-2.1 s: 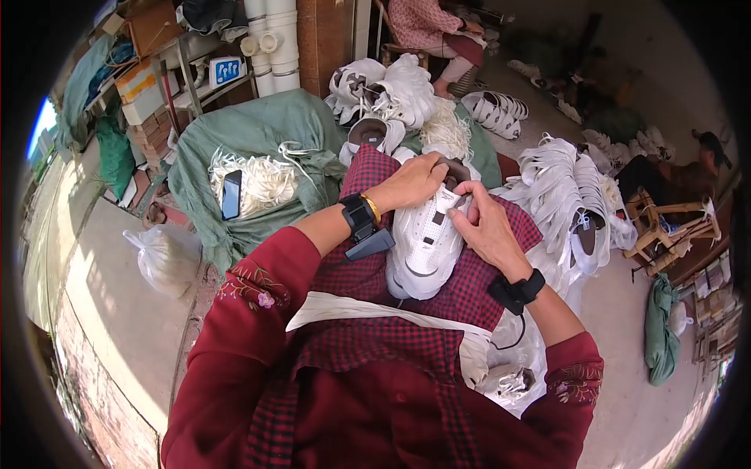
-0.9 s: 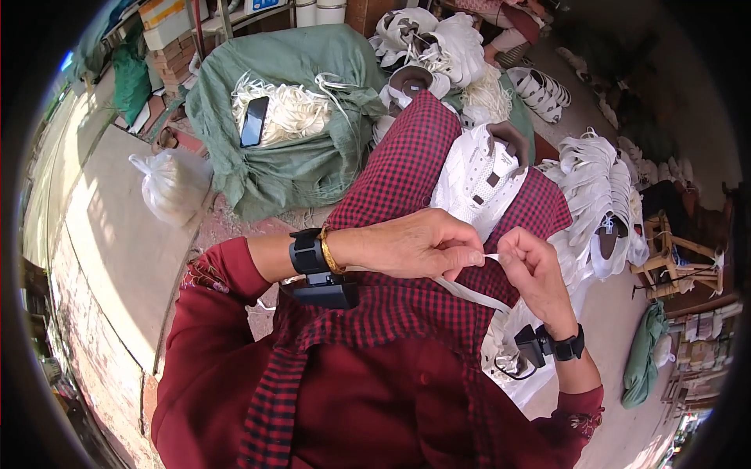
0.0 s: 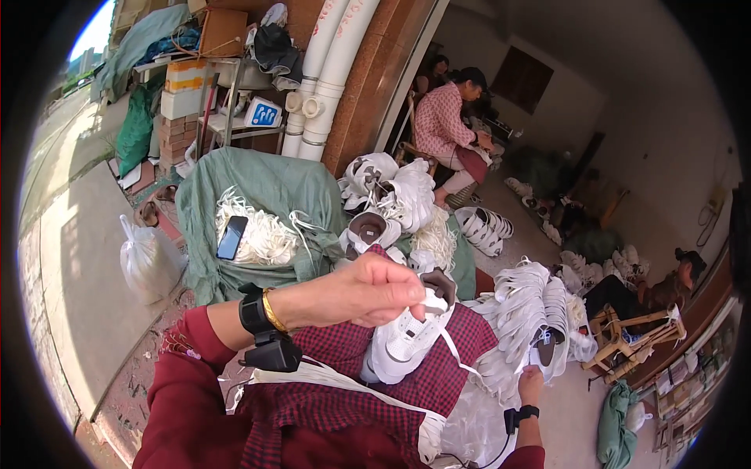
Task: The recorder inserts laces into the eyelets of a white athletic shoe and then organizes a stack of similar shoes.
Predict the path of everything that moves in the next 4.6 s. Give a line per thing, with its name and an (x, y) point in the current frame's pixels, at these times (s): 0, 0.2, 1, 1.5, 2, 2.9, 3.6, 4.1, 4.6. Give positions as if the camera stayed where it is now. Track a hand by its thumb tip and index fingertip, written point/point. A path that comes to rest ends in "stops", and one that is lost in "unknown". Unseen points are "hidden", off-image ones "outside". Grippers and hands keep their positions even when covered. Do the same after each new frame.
white athletic shoe: (407, 332) (407, 332) (407, 332) (407, 332) (407, 332) (407, 332) (407, 332) (420, 319) (409, 322)
white shoelace: (458, 355) (432, 399) (426, 394) (428, 390) (436, 385) (429, 380) (429, 380) (430, 338) (414, 335)
left hand: (417, 288)/(414, 320) (458, 373)/(444, 377) (432, 356)/(414, 359) (420, 353)/(407, 354) (411, 337)/(406, 334) (402, 325)/(401, 316) (401, 327)/(400, 315) (399, 328)/(403, 315) (400, 335)/(402, 325)
right hand: (527, 371)/(528, 370) (494, 333)/(468, 327) (437, 347)/(420, 346) (426, 355)/(420, 355) (439, 345)/(436, 344) (426, 340)/(428, 338) (418, 337)/(421, 337) (420, 333)/(424, 330) (416, 337)/(418, 331)

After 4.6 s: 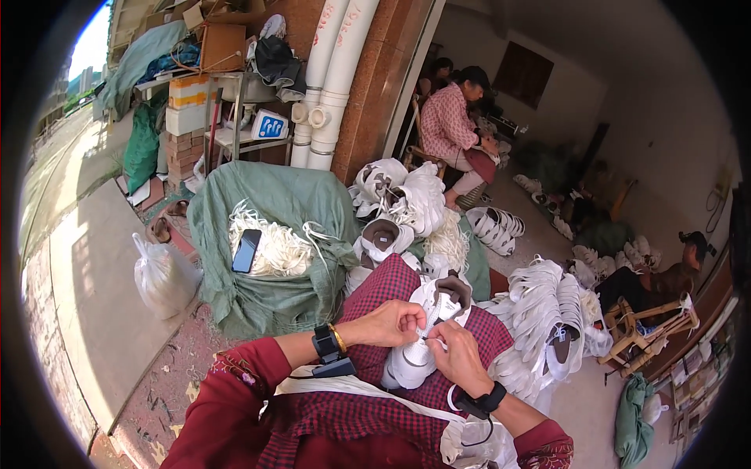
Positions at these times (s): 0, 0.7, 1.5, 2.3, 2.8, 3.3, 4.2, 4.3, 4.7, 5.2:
white shoelace: (432, 340) (373, 301) (419, 331) (443, 343) (424, 332) (396, 322) (385, 324) (388, 323) (386, 326) (383, 327)
left hand: (417, 340)/(420, 331) (306, 261)/(307, 260) (400, 315)/(402, 302) (406, 332)/(405, 319) (346, 286)/(344, 282) (246, 232)/(244, 230) (181, 233)/(178, 234) (188, 234)/(184, 235) (172, 238)/(173, 232) (183, 244)/(184, 235)
right hand: (433, 342)/(435, 336) (433, 343)/(440, 338) (442, 344)/(446, 341) (474, 365)/(478, 361) (502, 371)/(500, 369) (556, 395)/(555, 395) (596, 434)/(598, 430) (599, 446)/(603, 441) (590, 437)/(590, 438) (582, 436)/(584, 438)

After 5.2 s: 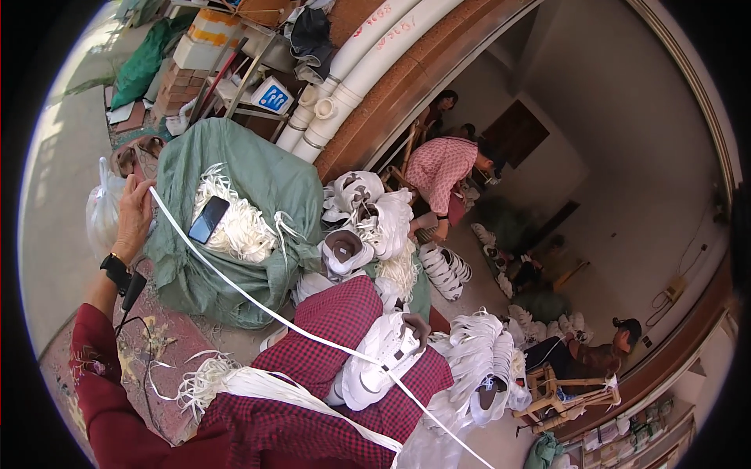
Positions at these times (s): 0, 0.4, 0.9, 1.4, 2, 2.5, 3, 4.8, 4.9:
white shoelace: (334, 345) (346, 348) (373, 362) (375, 360) (374, 362) (375, 362) (373, 362) (376, 366) (377, 368)
left hand: (147, 192)/(151, 182) (158, 206)/(165, 199) (339, 280)/(347, 277) (365, 328)/(367, 326) (358, 342)/(361, 339) (359, 346)/(362, 341) (366, 350)/(367, 346) (365, 345)/(364, 338) (367, 346)/(364, 338)
right hand: outside outside (470, 375)/(468, 375) (404, 368)/(408, 367) (393, 376)/(400, 377) (392, 377)/(400, 377) (387, 372)/(392, 373) (398, 372)/(388, 369) (398, 370)/(388, 369)

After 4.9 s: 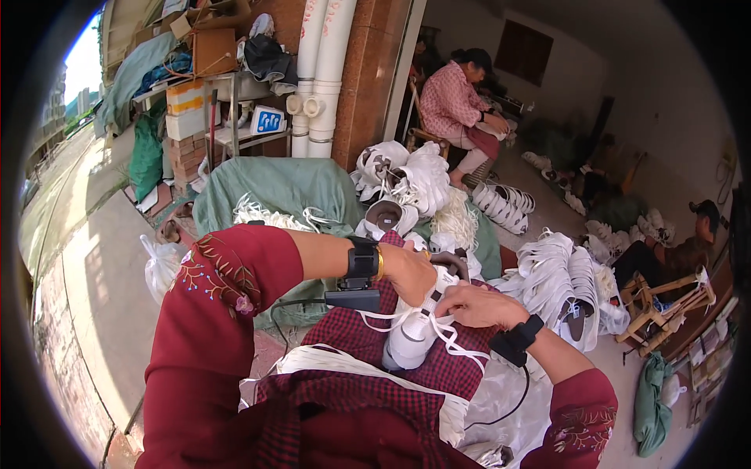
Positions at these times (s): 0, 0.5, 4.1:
white shoelace: (427, 319) (433, 334) (452, 220)
left hand: (409, 298)/(407, 292) (407, 311)/(408, 296) (449, 5)/(460, 14)
right hand: (449, 316)/(441, 318) (437, 319)/(441, 318) (451, 245)/(432, 267)

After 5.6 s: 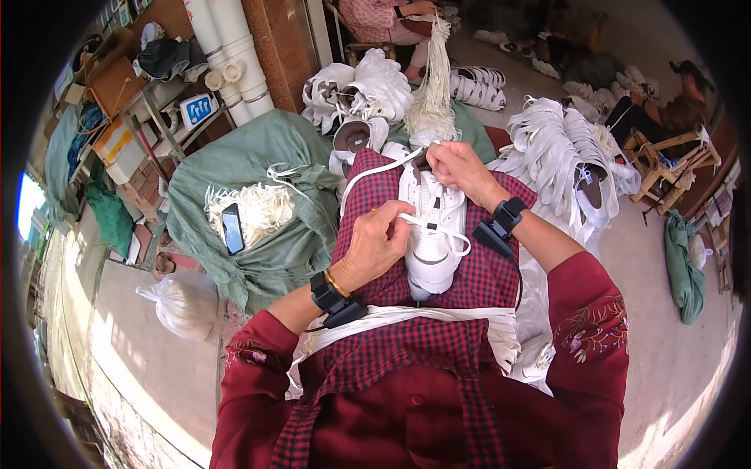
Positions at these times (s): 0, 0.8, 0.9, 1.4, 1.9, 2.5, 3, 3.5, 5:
white shoelace: (427, 223) (414, 218) (413, 211) (426, 137) (447, 137) (471, 180) (480, 176) (482, 175) (431, 223)
left hand: (401, 220)/(407, 210) (407, 268)/(428, 241) (420, 282)/(443, 258) (419, 280)/(442, 258) (425, 231)/(418, 225) (424, 224)/(421, 217) (426, 229)/(424, 223) (429, 228)/(430, 220) (409, 234)/(415, 217)
right hand: (431, 150)/(436, 168) (421, 149)/(428, 167) (413, 137)/(423, 154) (378, 39)/(392, 47) (443, 51)/(458, 70) (510, 83)/(502, 114) (548, 67)/(532, 111) (543, 42)/(517, 73) (458, 230)/(454, 218)

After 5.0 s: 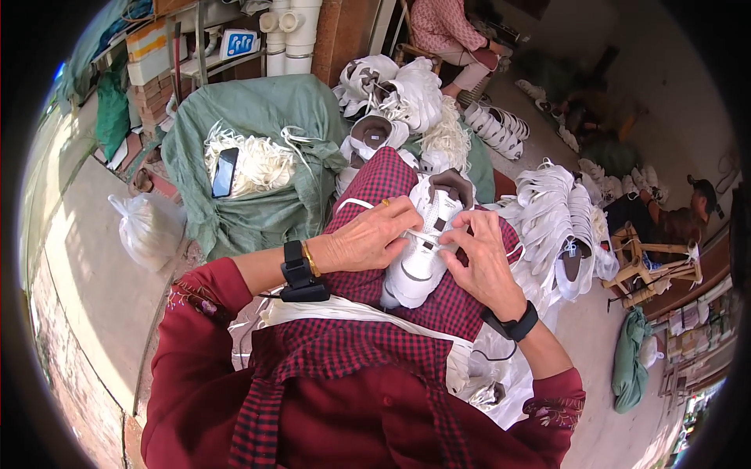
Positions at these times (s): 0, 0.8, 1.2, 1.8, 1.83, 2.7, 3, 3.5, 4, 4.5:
white shoelace: (427, 239) (415, 243) (428, 243) (437, 242) (438, 242) (442, 243) (448, 250) (420, 243) stops
left hand: (403, 243)/(415, 228) (412, 252)/(404, 248) (415, 233)/(408, 228) (383, 225)/(383, 205) (379, 224)/(379, 203) (132, 51)/(137, 36) (101, 67)/(106, 50) (406, 213)/(408, 207) (404, 224)/(404, 218) (409, 229)/(407, 221)
right hand: (448, 255)/(450, 242) (443, 245)/(443, 236) (449, 242)/(456, 250) (479, 255)/(485, 256) (479, 257)/(484, 256) (665, 309)/(666, 302) (653, 312)/(655, 302) (454, 245)/(454, 241) (454, 249)/(455, 246) (448, 246)/(448, 234)

